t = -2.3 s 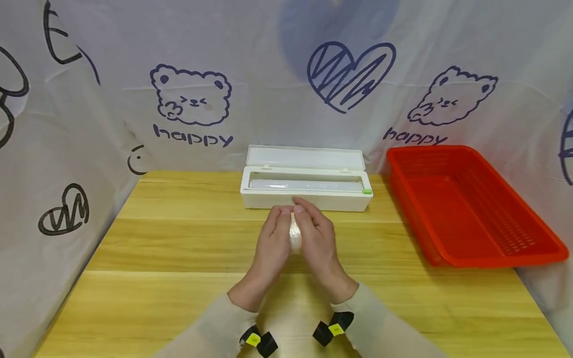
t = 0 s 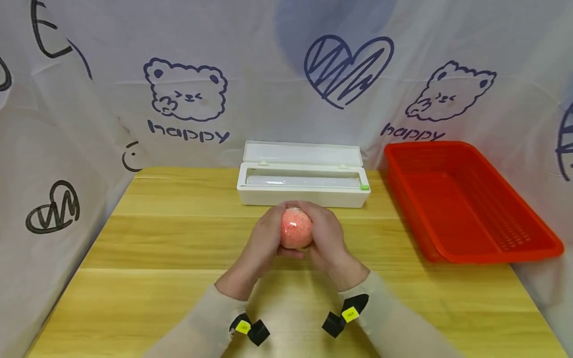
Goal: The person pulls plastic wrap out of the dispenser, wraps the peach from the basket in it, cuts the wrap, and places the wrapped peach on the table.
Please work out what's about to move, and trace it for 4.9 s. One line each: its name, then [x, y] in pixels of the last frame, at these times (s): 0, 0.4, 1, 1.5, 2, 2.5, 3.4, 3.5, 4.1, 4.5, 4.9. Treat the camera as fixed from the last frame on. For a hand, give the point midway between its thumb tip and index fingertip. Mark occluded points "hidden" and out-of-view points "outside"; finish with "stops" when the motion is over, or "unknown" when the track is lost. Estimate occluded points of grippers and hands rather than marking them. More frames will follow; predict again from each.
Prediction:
plastic-wrapped peach: [295, 229] [293, 229] [300, 226] [295, 219] [302, 221] [298, 210] [300, 218] [298, 215] [291, 215] [273, 220] [289, 216]
left hand: [290, 205] [290, 207] [296, 209] [294, 209] [296, 207] [288, 199] [287, 209] [284, 206] [277, 193] [267, 190] [281, 194]
right hand: [291, 201] [289, 201] [298, 200] [301, 196] [300, 200] [306, 190] [298, 192] [302, 189] [295, 190] [281, 195] [289, 197]

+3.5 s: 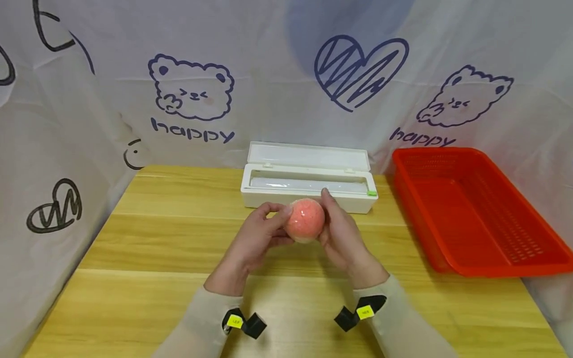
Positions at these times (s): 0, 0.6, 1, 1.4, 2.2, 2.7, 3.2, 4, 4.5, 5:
plastic-wrapped peach: [304, 221] [297, 221] [279, 226] [296, 222] [301, 230] stops
left hand: [290, 210] [283, 198] [273, 195] [287, 198] [294, 208] [294, 209] [294, 209] [294, 209] [292, 209] [302, 216]
right hand: [309, 194] [302, 194] [288, 199] [296, 202] [297, 199] [295, 202] [298, 205] [298, 204] [296, 202] [297, 208]

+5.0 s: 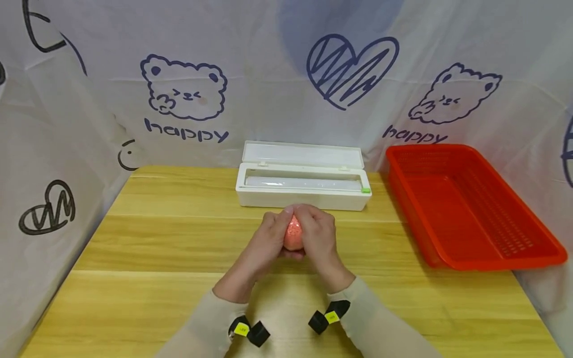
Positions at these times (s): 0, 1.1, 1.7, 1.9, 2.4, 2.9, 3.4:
plastic-wrapped peach: [294, 232] [306, 220] [298, 222] [298, 222] [297, 222] [294, 227] [298, 232]
left hand: [296, 214] [293, 207] [295, 215] [299, 217] [295, 216] [292, 223] [294, 228]
right hand: [291, 206] [305, 198] [302, 190] [296, 198] [297, 202] [297, 207] [300, 226]

